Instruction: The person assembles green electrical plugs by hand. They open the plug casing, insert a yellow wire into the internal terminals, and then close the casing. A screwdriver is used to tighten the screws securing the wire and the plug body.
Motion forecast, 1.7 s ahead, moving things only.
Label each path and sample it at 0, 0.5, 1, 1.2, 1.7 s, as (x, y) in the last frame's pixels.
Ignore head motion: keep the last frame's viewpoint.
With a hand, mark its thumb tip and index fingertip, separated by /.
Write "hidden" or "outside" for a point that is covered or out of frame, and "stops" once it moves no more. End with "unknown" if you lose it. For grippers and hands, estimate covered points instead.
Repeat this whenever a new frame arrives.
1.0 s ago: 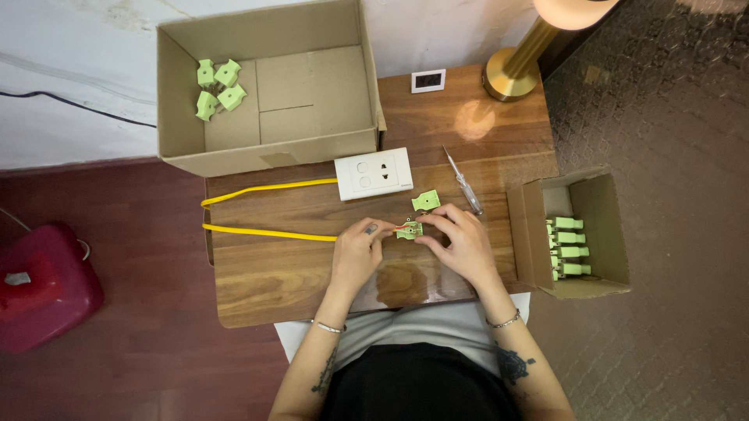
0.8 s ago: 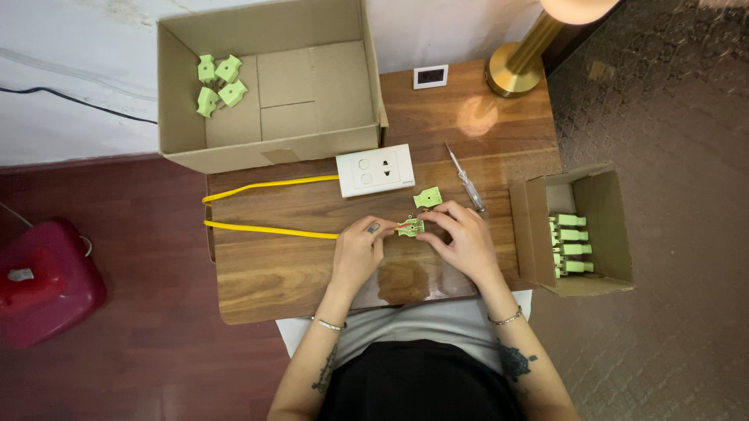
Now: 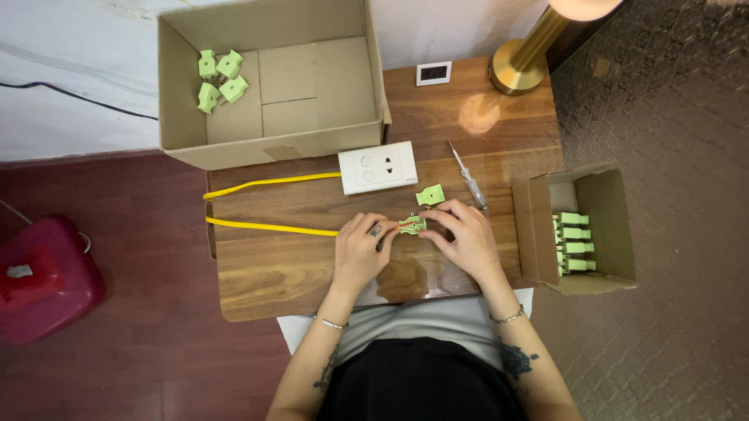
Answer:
right hand: (419, 233)/(422, 215) (419, 233)/(421, 214) (436, 218)/(436, 214) (437, 218)/(434, 214) (429, 227)/(427, 227)

